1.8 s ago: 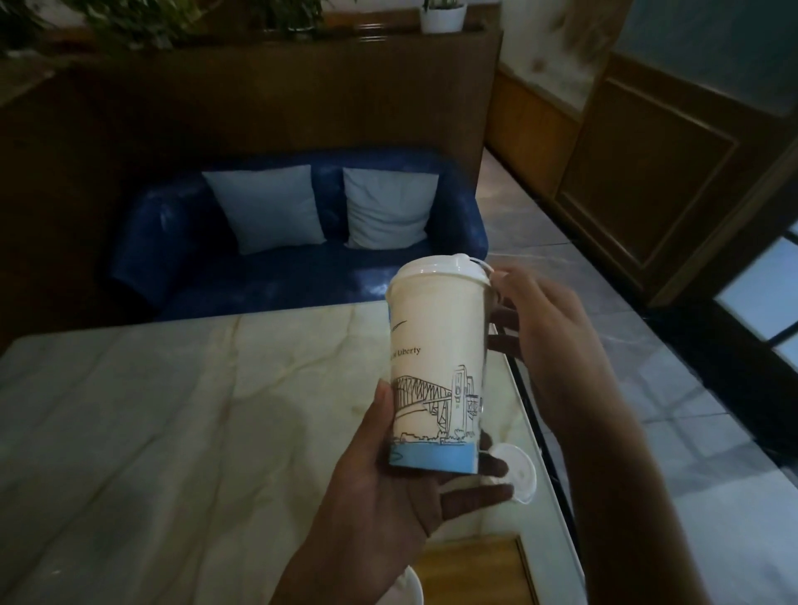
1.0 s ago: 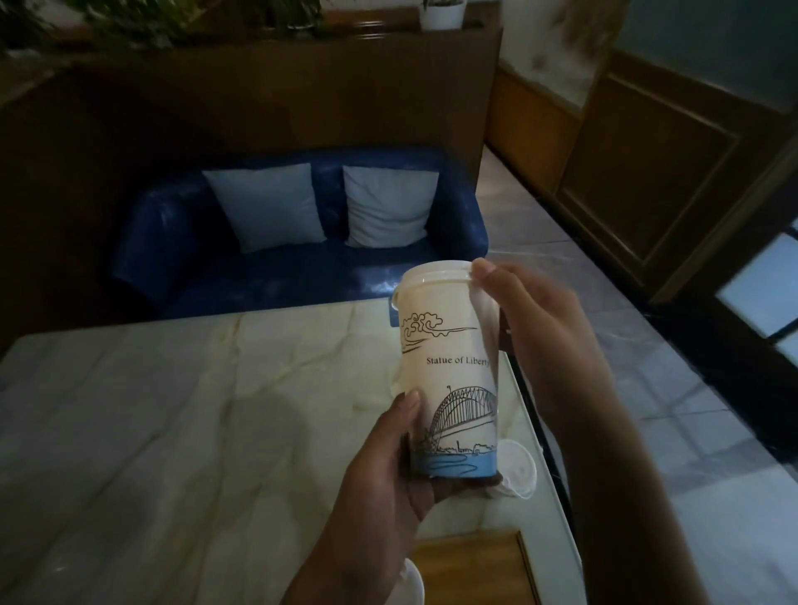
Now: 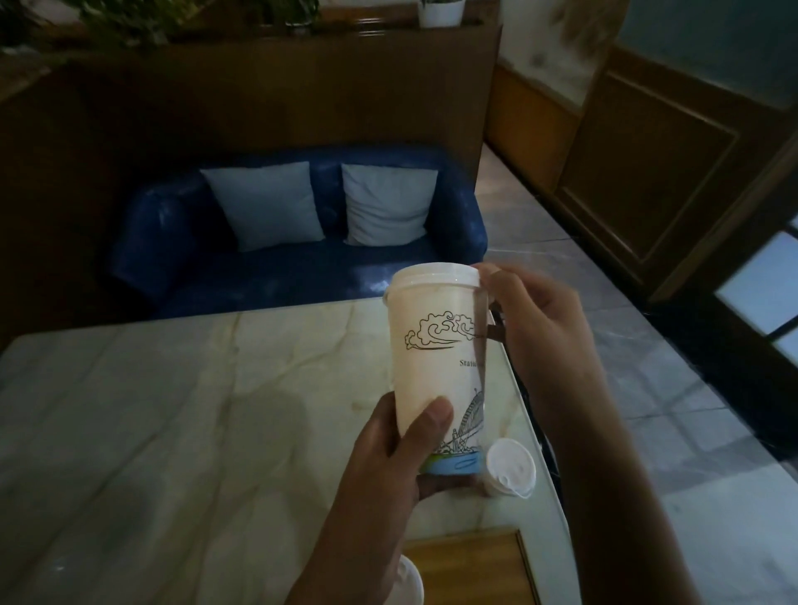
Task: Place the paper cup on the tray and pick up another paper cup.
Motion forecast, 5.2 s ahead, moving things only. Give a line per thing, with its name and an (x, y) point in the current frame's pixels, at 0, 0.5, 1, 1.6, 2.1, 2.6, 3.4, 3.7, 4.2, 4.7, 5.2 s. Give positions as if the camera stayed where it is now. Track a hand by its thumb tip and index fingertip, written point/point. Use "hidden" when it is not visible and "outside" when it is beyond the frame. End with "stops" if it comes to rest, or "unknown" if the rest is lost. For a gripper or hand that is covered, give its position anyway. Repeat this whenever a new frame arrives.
white printed paper cup with lid: (439, 368) (434, 364) (444, 353) (443, 354) (433, 353) (438, 354) (445, 355) (445, 357) (445, 362) (442, 366) (447, 371)
left hand: (455, 416)/(442, 383) (389, 392)/(433, 377) (396, 385)/(475, 396) (409, 391)/(490, 405) (399, 387)/(471, 389) (424, 394)/(482, 397) (412, 395)/(466, 384) (416, 400)/(463, 387) (418, 404)/(457, 390) (433, 412)/(446, 394) (467, 438)/(442, 394)
right hand: (483, 267)/(454, 280) (477, 252)/(442, 278) (498, 247)/(456, 260) (507, 254)/(458, 263) (498, 265)/(464, 264) (501, 250)/(457, 267) (510, 244)/(464, 278) (500, 259)/(463, 270) (495, 263)/(463, 276) (492, 276)/(463, 278) (499, 257)/(460, 298)

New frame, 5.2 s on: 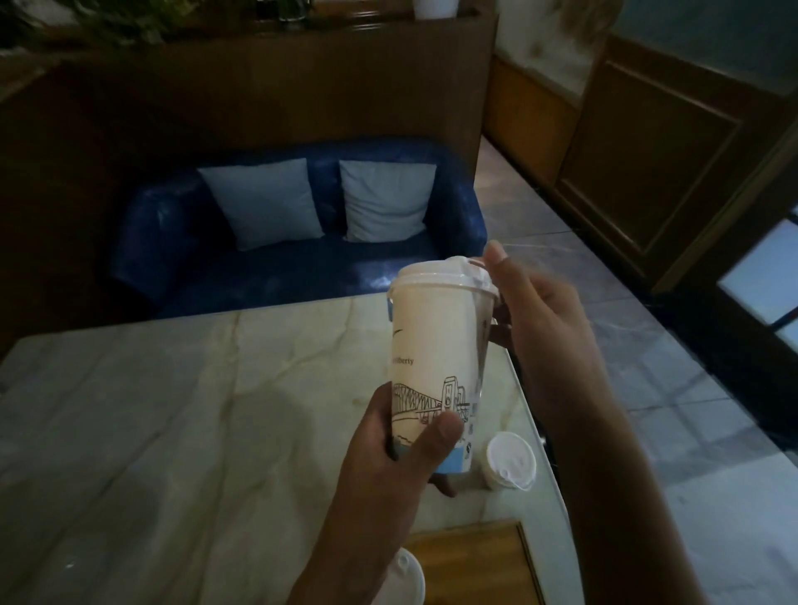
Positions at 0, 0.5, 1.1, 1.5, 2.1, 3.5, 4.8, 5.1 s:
white printed paper cup with lid: (439, 364) (439, 365) (325, 334) (348, 278) (397, 311) (415, 324) (435, 323) (419, 323)
left hand: (459, 431)/(435, 387) (476, 435)/(419, 368) (241, 306)/(228, 293) (337, 343)/(357, 335) (391, 377)/(372, 342) (405, 398)/(395, 344) (420, 402)/(433, 365) (429, 400)/(407, 360)
right hand: (489, 249)/(452, 291) (472, 259)/(442, 276) (382, 372)/(373, 306) (378, 333)/(379, 319) (430, 293)/(431, 270) (460, 266)/(421, 272) (479, 265)/(459, 253) (462, 275)/(439, 264)

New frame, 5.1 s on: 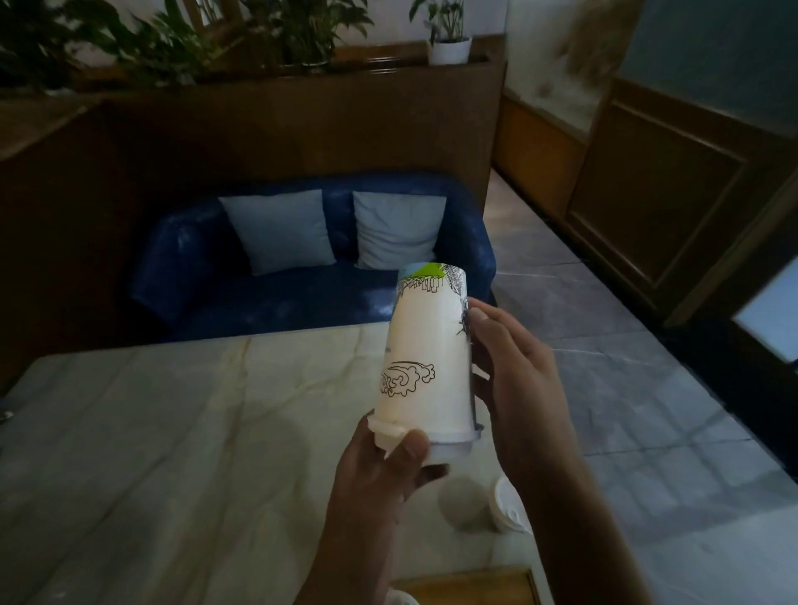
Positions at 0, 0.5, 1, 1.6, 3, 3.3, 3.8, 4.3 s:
white printed paper cup with lid: (428, 362) (431, 363) (440, 365) (439, 367) (450, 370) (450, 374) (435, 377) (361, 415)
left hand: (436, 443)/(414, 397) (476, 475)/(392, 383) (387, 432)/(444, 405) (396, 435)/(431, 402) (370, 427)/(413, 396) (385, 421)/(423, 398) (419, 449)/(388, 396) (369, 420)/(267, 342)
right hand: (470, 315)/(448, 305) (448, 332)/(439, 303) (463, 317)/(434, 311) (466, 324)/(436, 321) (489, 301)/(463, 308) (490, 304)/(457, 313) (490, 326)/(459, 306) (376, 380)/(364, 368)

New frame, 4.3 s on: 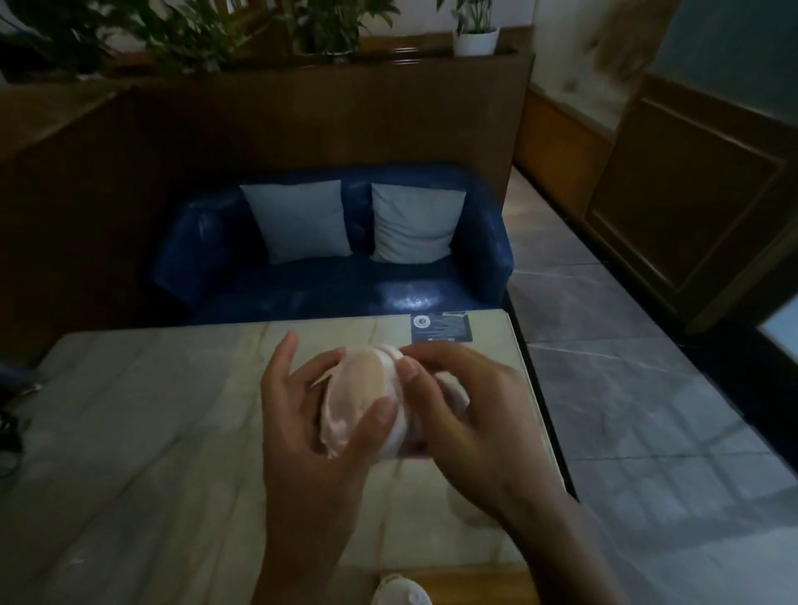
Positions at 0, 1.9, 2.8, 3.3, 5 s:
white printed paper cup with lid: (387, 402) (430, 446) (421, 401) (428, 401) (348, 363)
left hand: (398, 407)/(296, 325) (413, 431)/(456, 431) (456, 438)/(391, 352) (440, 427)/(400, 358) unknown
right hand: (403, 368)/(389, 356) (513, 324)/(449, 314) (491, 320)/(436, 340) (506, 329)/(452, 312) (451, 376)/(414, 320)

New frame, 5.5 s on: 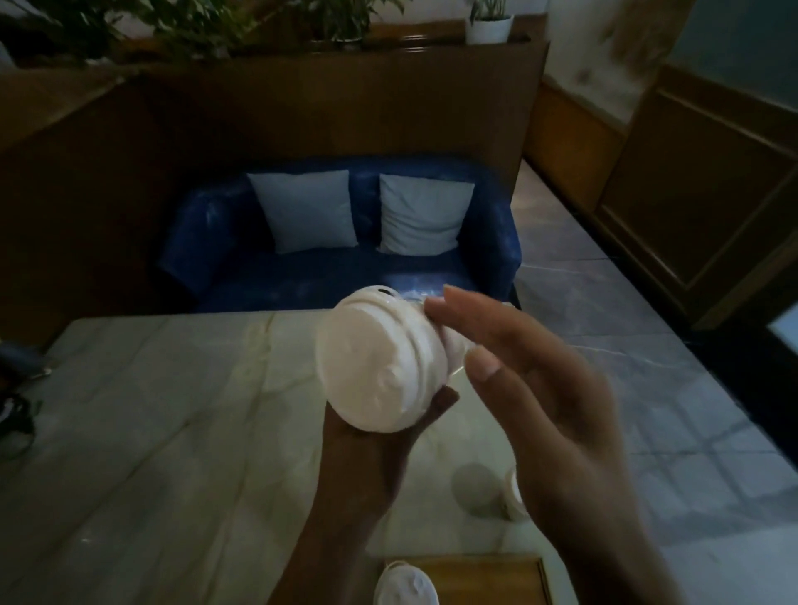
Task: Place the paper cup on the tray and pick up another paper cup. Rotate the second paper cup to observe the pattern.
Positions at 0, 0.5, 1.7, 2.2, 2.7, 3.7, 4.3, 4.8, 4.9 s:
white printed paper cup with lid: (430, 448) (461, 499) outside outside hidden hidden hidden hidden hidden
white printed paper cup with lid: (515, 495) (515, 495) (515, 495) (530, 490) (479, 396) outside outside (549, 16) (552, 15)
right hand: (469, 362)/(444, 291) (463, 488)/(463, 464) (476, 599)/(480, 582) (503, 524)/(532, 466) (473, 386)/(458, 350) outside outside outside outside

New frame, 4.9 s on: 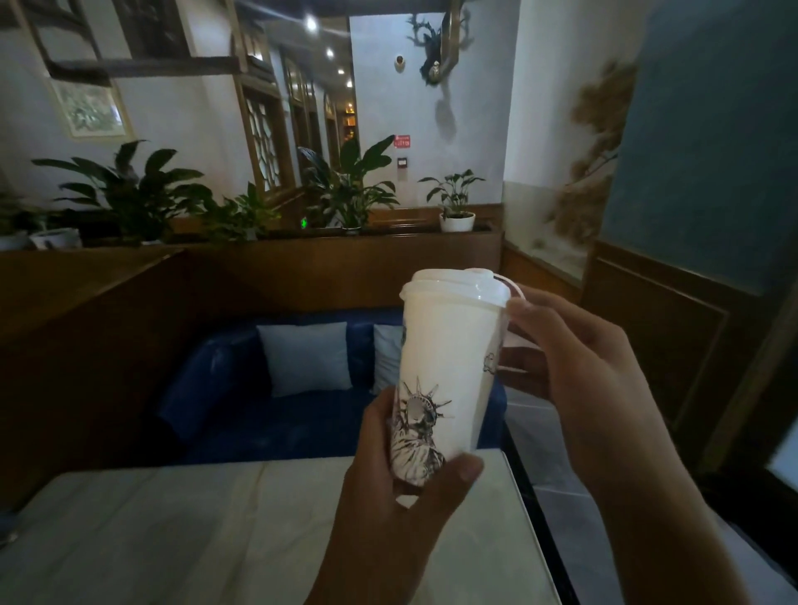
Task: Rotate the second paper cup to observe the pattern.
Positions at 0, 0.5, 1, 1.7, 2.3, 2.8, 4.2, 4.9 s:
white printed paper cup with lid: (446, 379) (455, 388) (450, 386) (436, 376) (449, 380) (447, 392) (455, 408) (457, 410)
left hand: (493, 488)/(415, 381) (422, 465)/(472, 448) (406, 448)/(473, 448) (419, 462)/(427, 417) (475, 495)/(424, 418) (496, 518)/(419, 418) (423, 493)/(461, 463) (476, 551)/(452, 452)
right hand: (514, 303)/(487, 286) (519, 300)/(477, 309) (516, 298)/(465, 302) (513, 307)/(485, 301) (539, 304)/(484, 307) (490, 306)/(467, 301) (520, 314)/(478, 324) (552, 319)/(475, 324)

